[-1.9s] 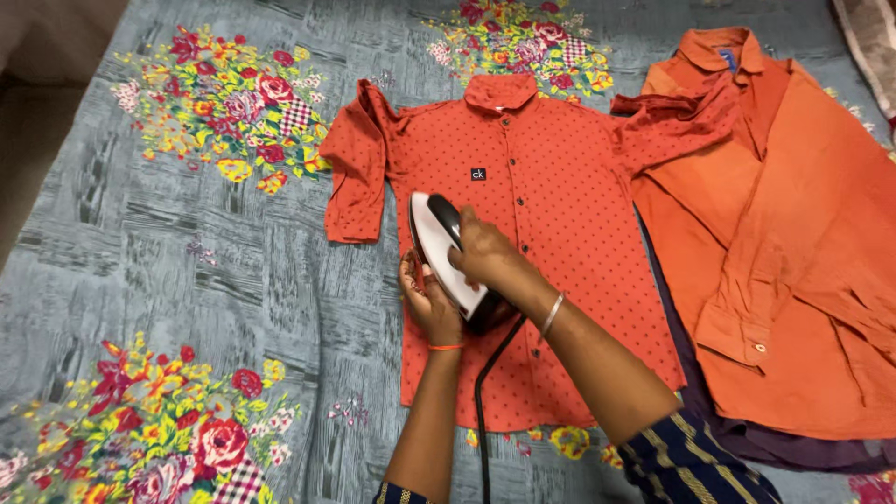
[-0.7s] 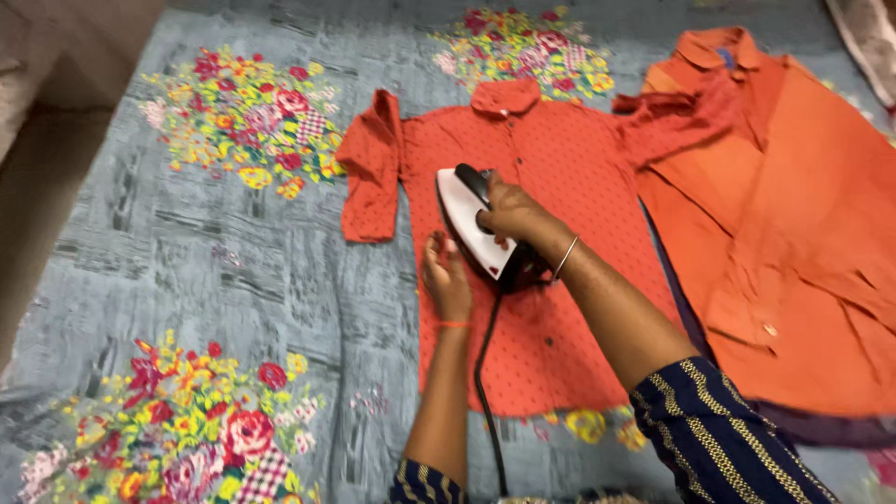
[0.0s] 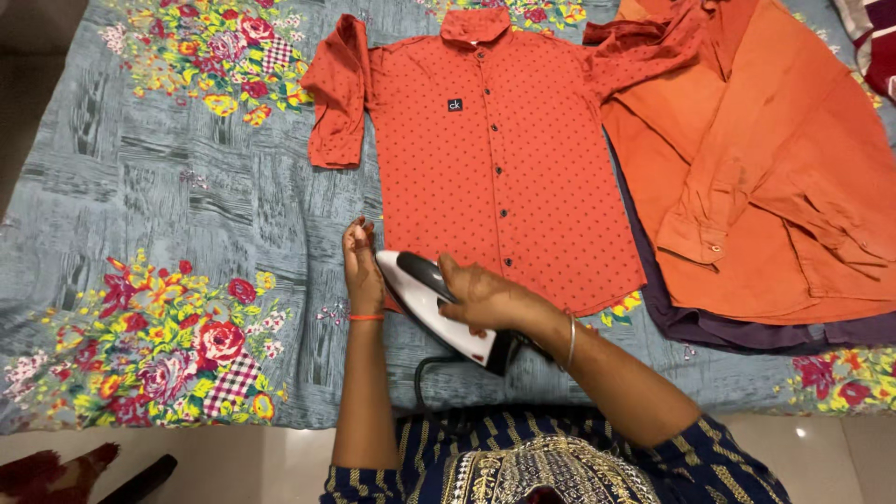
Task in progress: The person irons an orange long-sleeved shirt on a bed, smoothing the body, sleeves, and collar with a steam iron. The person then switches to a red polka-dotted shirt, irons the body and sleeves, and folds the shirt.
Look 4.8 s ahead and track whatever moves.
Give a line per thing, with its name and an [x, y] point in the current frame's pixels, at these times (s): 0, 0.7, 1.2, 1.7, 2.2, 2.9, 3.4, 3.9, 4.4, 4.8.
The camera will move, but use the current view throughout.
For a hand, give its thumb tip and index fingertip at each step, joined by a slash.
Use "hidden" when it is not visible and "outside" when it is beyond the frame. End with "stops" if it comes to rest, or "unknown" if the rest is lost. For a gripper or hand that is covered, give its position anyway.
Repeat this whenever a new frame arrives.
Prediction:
white and black steam iron: [444, 308] [444, 277] [433, 261] [425, 311] [301, 263] [277, 289] stops
red polka-dotted shirt: [497, 168] [485, 169] [493, 170] [483, 167] [483, 167] [488, 176] [501, 180] [514, 193] [533, 190] [527, 203]
left hand: [356, 233]/[363, 218] [386, 280]/[374, 280] [389, 281]/[377, 286] [340, 285]/[338, 286] [293, 284]/[289, 285] [377, 232]/[366, 228] [429, 257]/[433, 242] [414, 219]/[423, 220] [495, 236]/[509, 227] [464, 213]/[470, 168]
right hand: [442, 312]/[451, 283] [436, 272]/[451, 249] [425, 251]/[440, 231] [419, 312]/[432, 285] [336, 274]/[334, 262] [379, 285]/[373, 278] [442, 226]/[442, 229] [469, 258]/[466, 253] [522, 207]/[532, 184] [527, 224]/[526, 213]

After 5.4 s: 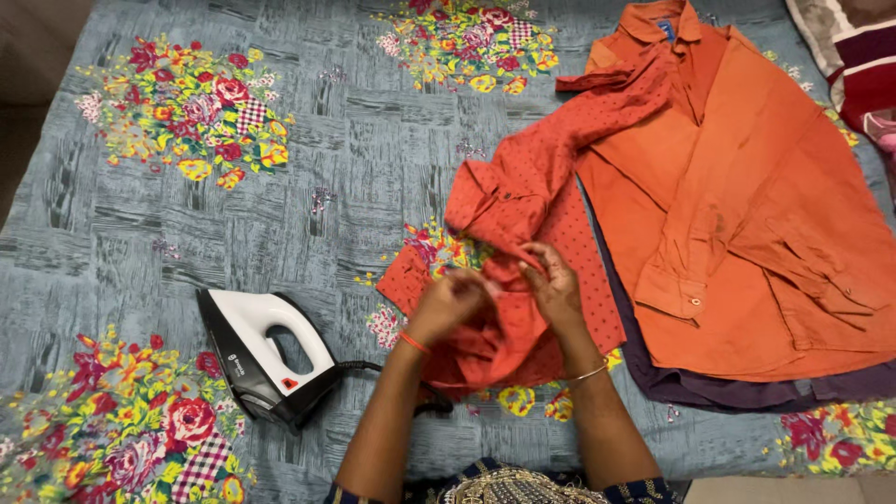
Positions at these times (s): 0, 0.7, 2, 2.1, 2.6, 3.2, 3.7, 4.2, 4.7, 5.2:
red polka-dotted shirt: [529, 252] [527, 277] [468, 275] [450, 244] [447, 226] [450, 225] [463, 217] [484, 250] [475, 235] [480, 230]
left hand: [486, 291]/[487, 293] [479, 218]/[505, 224] [288, 225]/[281, 216] [298, 163]/[281, 152] [372, 247]/[334, 230] [384, 288]/[349, 260] [405, 306]/[342, 274] [434, 361]/[380, 324] [384, 300]/[348, 276] [470, 368]/[478, 354]
right hand: [518, 265]/[522, 251] [516, 327]/[497, 320] [600, 202]/[586, 200] [606, 142]/[595, 152] [532, 251]/[542, 206] [574, 218]/[567, 221] [556, 290]/[564, 276] [619, 314]/[630, 302] [506, 368]/[509, 335] [521, 339]/[513, 321]

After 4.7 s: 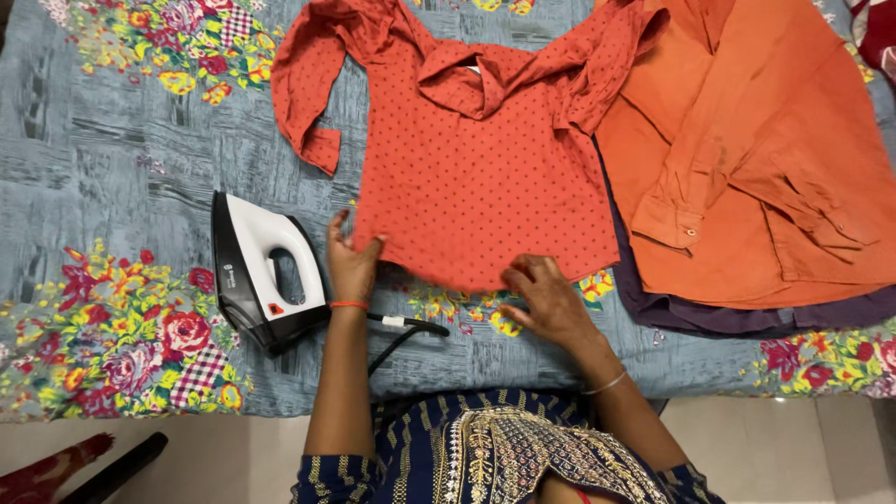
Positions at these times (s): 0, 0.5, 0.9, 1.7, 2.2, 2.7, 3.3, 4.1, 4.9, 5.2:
red polka-dotted shirt: [483, 168] [489, 162] [486, 172] [485, 169] [485, 172] [484, 185] [491, 200] [485, 204] [473, 195] [481, 171]
left hand: [384, 233]/[347, 206] [470, 305]/[478, 291] [475, 301]/[469, 289] [493, 311]/[495, 286] [377, 248]/[349, 210] [358, 289]/[356, 270] [469, 283]/[475, 238] [499, 343]/[525, 294] [345, 55]/[316, 26] [294, 61]/[240, 12]
right hand: [505, 307]/[511, 274] [522, 279]/[516, 261] [521, 300]/[506, 277] [511, 303]/[515, 290] [505, 317]/[498, 295] [508, 316]/[499, 295] [547, 301]/[545, 285] [616, 281]/[629, 266] [489, 145]/[477, 105] [540, 25]/outside

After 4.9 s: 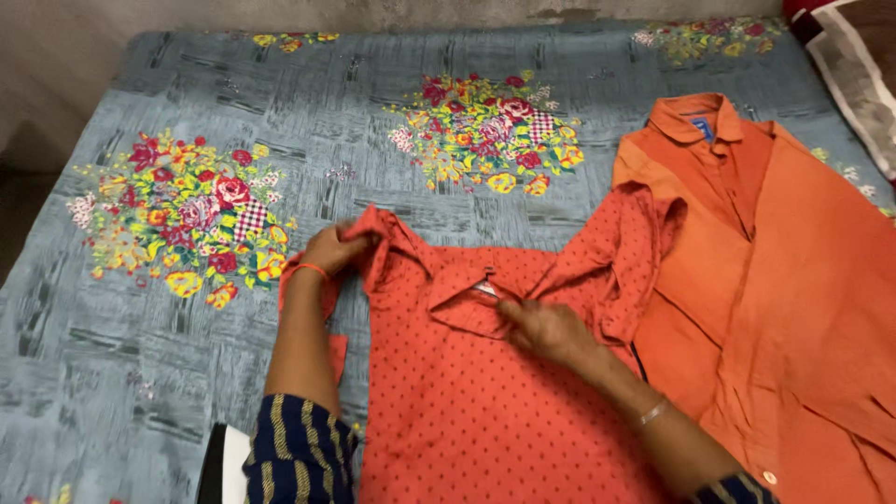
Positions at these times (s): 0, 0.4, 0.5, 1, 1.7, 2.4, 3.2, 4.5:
white and black steam iron: [224, 469] [224, 469] [224, 469] [224, 469] [224, 469] [224, 469] [224, 469] [368, 464]
red polka-dotted shirt: [497, 371] [503, 336] [503, 336] [515, 332] [516, 327] [510, 348] stops
left hand: [361, 238]/[334, 209] [310, 246]/[260, 208] [316, 248]/[274, 212] [419, 229]/[405, 192] [448, 236]/[435, 206] [444, 311]/[416, 275] [397, 474]/[378, 446] outside/[316, 502]
right hand: [515, 332]/[499, 291] [559, 215]/[578, 170] [605, 264]/[614, 220] [767, 216]/[777, 203] [569, 229]/[576, 202] [550, 298]/[578, 257] [600, 454]/[629, 411] outside

